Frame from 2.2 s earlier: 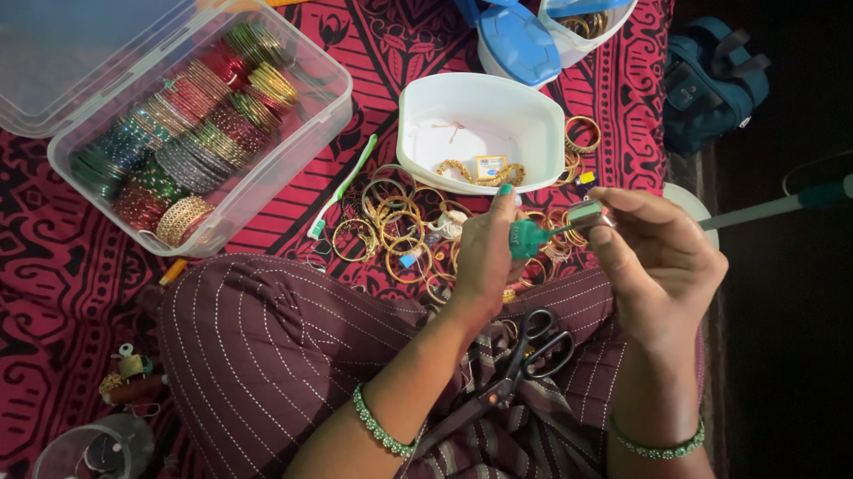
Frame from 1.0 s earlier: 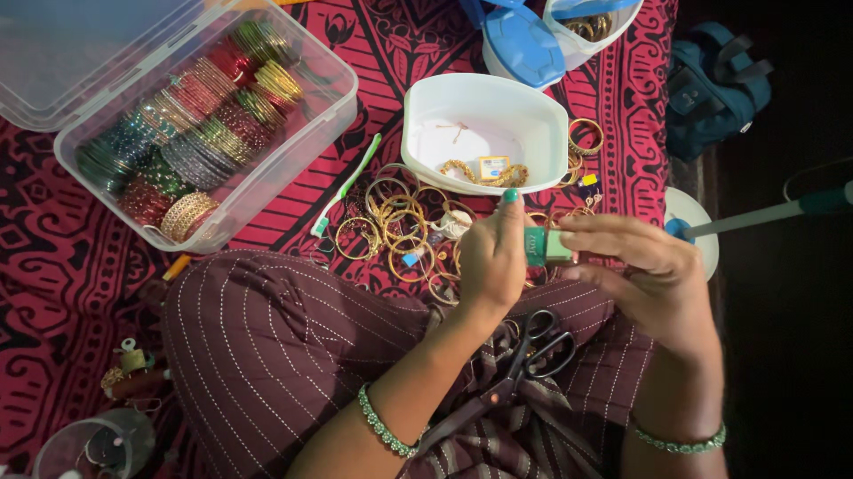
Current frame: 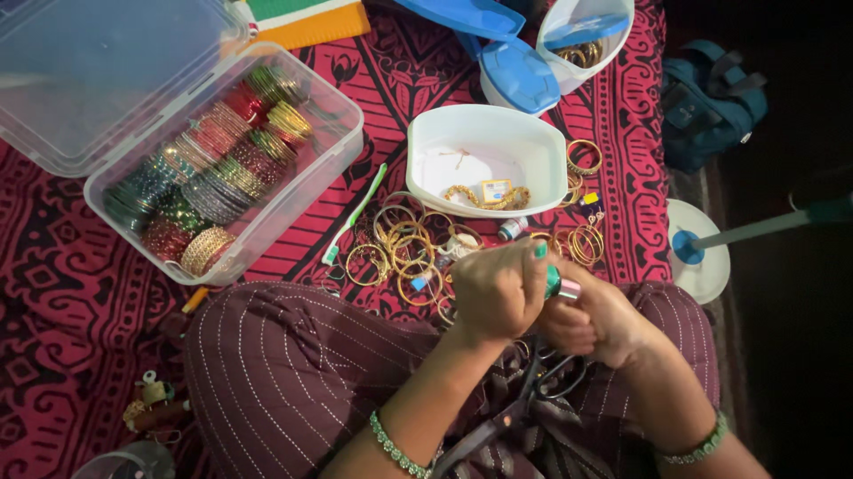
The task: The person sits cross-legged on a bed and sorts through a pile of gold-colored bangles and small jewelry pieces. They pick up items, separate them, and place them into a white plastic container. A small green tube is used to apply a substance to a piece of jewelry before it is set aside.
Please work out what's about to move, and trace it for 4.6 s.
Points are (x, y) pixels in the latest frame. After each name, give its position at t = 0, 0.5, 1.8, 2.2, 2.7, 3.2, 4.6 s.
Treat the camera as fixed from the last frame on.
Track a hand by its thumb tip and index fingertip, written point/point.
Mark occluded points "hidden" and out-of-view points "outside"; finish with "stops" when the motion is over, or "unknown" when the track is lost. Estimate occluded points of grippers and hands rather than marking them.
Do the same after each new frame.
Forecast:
green nail polish bottle: (549, 281) (538, 269) (537, 275) (541, 275) (543, 278) (535, 264) (517, 254)
silver nail polish brush cap: (569, 290) (556, 272) hidden hidden (564, 284) hidden hidden
left hand: (535, 245)/(539, 258) (519, 235)/(522, 246) (515, 234)/(523, 264) (519, 237)/(524, 267) (524, 256)/(532, 263) (513, 227)/(518, 229) (490, 225)/(513, 248)
right hand: (590, 244)/(550, 264) (564, 265)/(553, 250) (557, 273)/(556, 272) (571, 262)/(560, 275) (557, 232)/(553, 278) (564, 237)/(550, 261) (527, 241)/(550, 249)

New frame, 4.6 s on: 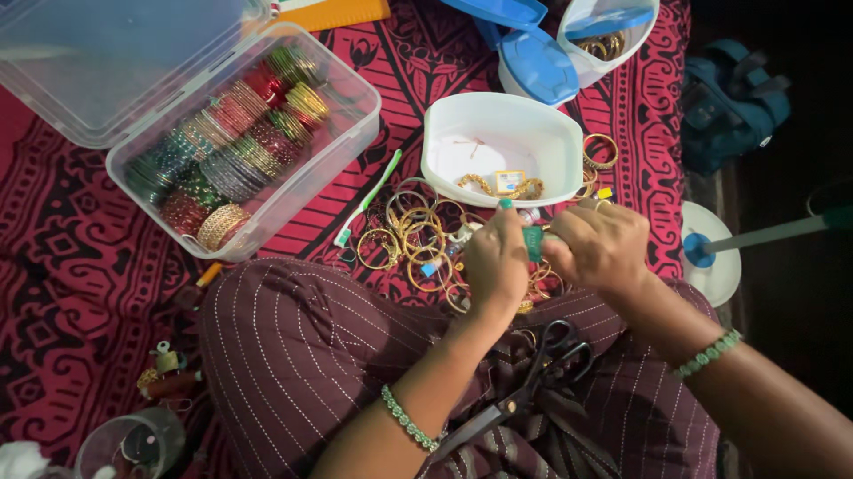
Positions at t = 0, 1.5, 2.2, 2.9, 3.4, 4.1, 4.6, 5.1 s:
green nail polish bottle: (532, 242) (495, 233) (498, 237) (500, 238) (510, 241) (513, 241) (515, 245) (504, 233)
left hand: (506, 213)/(527, 236) (483, 203)/(486, 214) (469, 204)/(488, 237) (471, 208)/(495, 225) (486, 210)/(500, 235) (478, 209)/(507, 238) (496, 217)/(507, 236) (473, 192)/(506, 230)
right hand: (543, 228)/(566, 237) (515, 214)/(520, 225) (529, 202)/(528, 242) (518, 223)/(524, 219) (533, 214)/(525, 214) (529, 233)/(530, 229) (536, 226)/(528, 242) (548, 235)/(542, 209)

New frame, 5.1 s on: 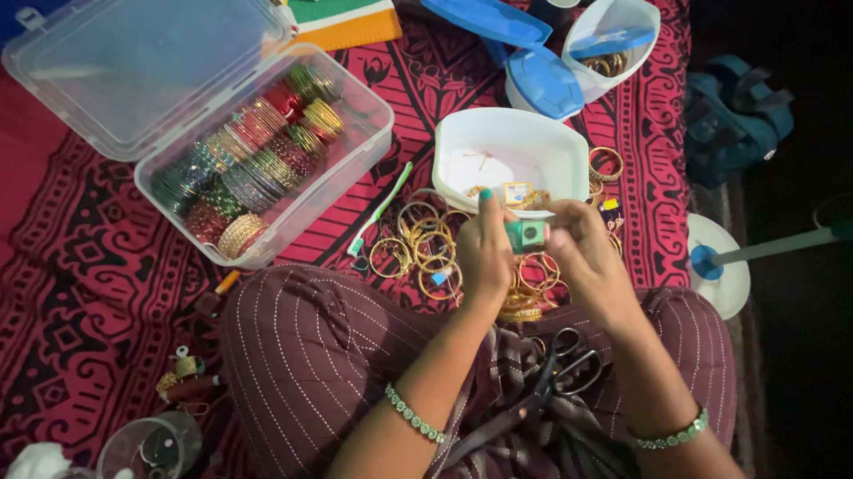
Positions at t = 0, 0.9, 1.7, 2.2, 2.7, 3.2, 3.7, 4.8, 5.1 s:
green nail polish bottle: (516, 237) (541, 242) (560, 250) (559, 253) (526, 239) (326, 229) outside hidden hidden
silver nail polish brush cap: (536, 233) (556, 231) hidden hidden hidden hidden outside hidden hidden
white plastic container: (512, 161) (512, 161) (512, 161) (512, 161) (512, 161) (512, 161) (512, 161) (512, 161) (543, 171)
left hand: (485, 198)/(518, 234) (528, 220)/(532, 205) (539, 226)/(554, 183) (536, 230)/(558, 182) (515, 188)/(482, 153) (260, 225)/(306, 184) outside (549, 170)/(543, 134) (480, 156)/(446, 145)
right hand: (558, 237)/(552, 213) (562, 235)/(553, 216) (578, 227)/(567, 244) (581, 226)/(570, 250) (544, 221)/(545, 236) (592, 232)/(529, 261) (558, 247)/(508, 279) (613, 228)/(588, 238) (606, 209)/(622, 203)

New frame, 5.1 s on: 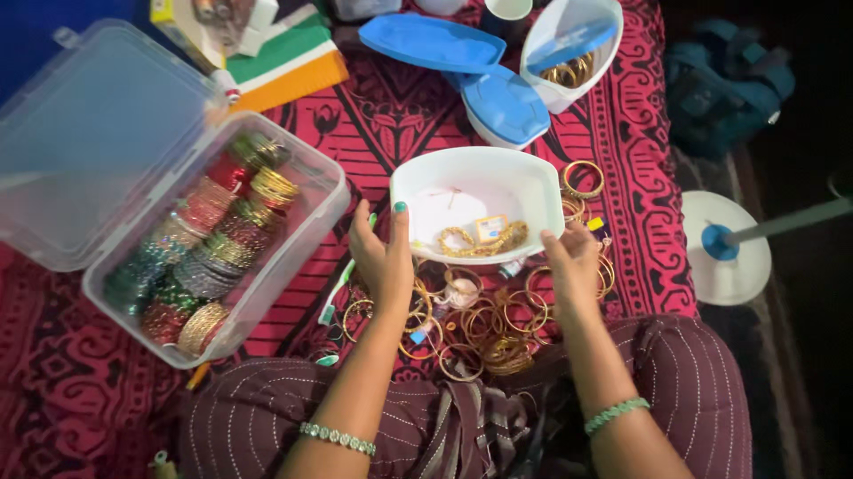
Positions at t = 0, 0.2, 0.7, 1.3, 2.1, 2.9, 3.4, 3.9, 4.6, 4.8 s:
white plastic container: (477, 205) (462, 203) (457, 212) (457, 215) (456, 212) (459, 210) (468, 217) stops
gold necklace with pendant: (482, 243) (482, 243) (444, 245) (458, 239) (676, 247) (477, 325) (481, 314) stops
left hand: (400, 210)/(364, 201) (400, 218)/(376, 209) (400, 215)/(378, 220) (400, 212)/(377, 227) (405, 223)/(372, 220) (403, 214)/(378, 219) stops
right hand: (549, 234)/(568, 221) (523, 235)/(540, 217) (465, 254)/(461, 209) (464, 221)/(460, 203) (746, 141)/(751, 144) (471, 302)/(468, 299) (415, 262)/(408, 237) (421, 262)/(408, 228) (421, 256)/(419, 248) (418, 260)/(416, 254)

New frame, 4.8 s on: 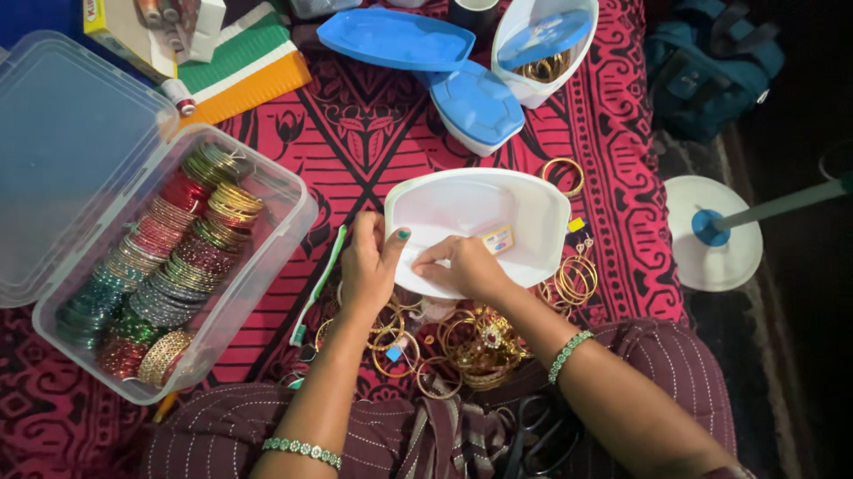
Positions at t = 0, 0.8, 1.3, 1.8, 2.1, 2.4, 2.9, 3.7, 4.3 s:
white plastic container: (477, 232) (469, 226) (472, 227) (458, 221) stops
small clear jewelry box: (497, 241) (494, 241) (492, 241) (493, 227) (514, 229) (512, 231) (468, 270) (457, 265) (472, 262)
small clear box lid: hidden hidden hidden (496, 225) (518, 226) (515, 227) (476, 264) (464, 258) (485, 251)
left hand: (408, 229)/(385, 229) (392, 222)/(376, 228) (403, 222)/(382, 224) (396, 216)/(379, 228) (376, 215)/(357, 220) (412, 221)/(427, 217) (467, 277)/(475, 242) (468, 290)/(432, 193) (473, 292)/(422, 193)
right hand: (422, 273)/(420, 266) (459, 245)/(450, 243) (491, 228)/(517, 220) (498, 255)/(495, 200) (519, 266)/(517, 189) (506, 269)/(506, 182) (482, 296)/(466, 227) (492, 279)/(479, 226) (498, 281)/(490, 227)

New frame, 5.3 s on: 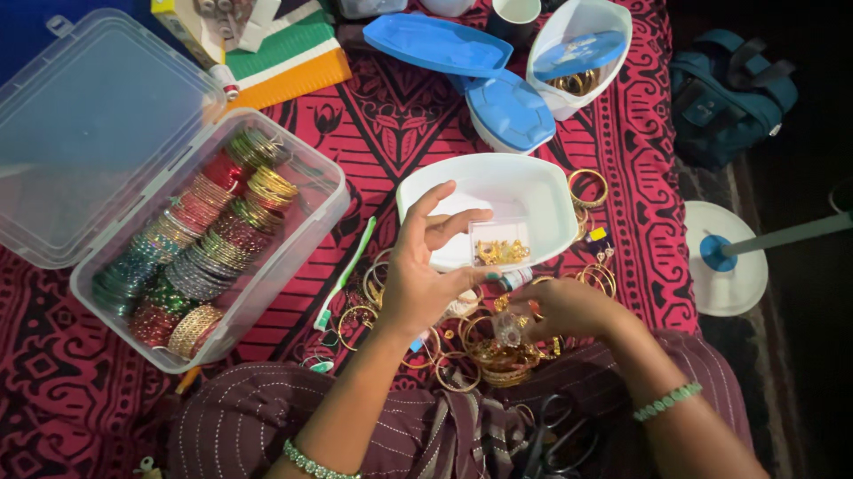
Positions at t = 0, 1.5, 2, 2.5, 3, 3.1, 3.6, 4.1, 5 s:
small clear jewelry box: (500, 245) (512, 258) (513, 259) (515, 259) (515, 261) (514, 261) (520, 265) (529, 273) (497, 248)
small clear box lid: (512, 323) (476, 332) stops
earring with yellow tag: hidden hidden hidden hidden hidden hidden hidden (522, 258) (493, 242)
left hand: (499, 276)/(455, 186) (499, 288)/(472, 205) (494, 286)/(474, 205) (501, 288)/(484, 210) (503, 289)/(484, 216) (504, 288)/(484, 216) (511, 292)/(490, 225) (517, 300)/(499, 231) (490, 279)/(468, 212)
right hand: (527, 339)/(511, 298) (601, 246)/(602, 256) (548, 297)/(554, 304) (550, 305)/(557, 310) (550, 302)/(558, 305) (554, 286)/(553, 285) (578, 239)/(627, 187) (542, 257)/(566, 226) (542, 317)/(511, 302)

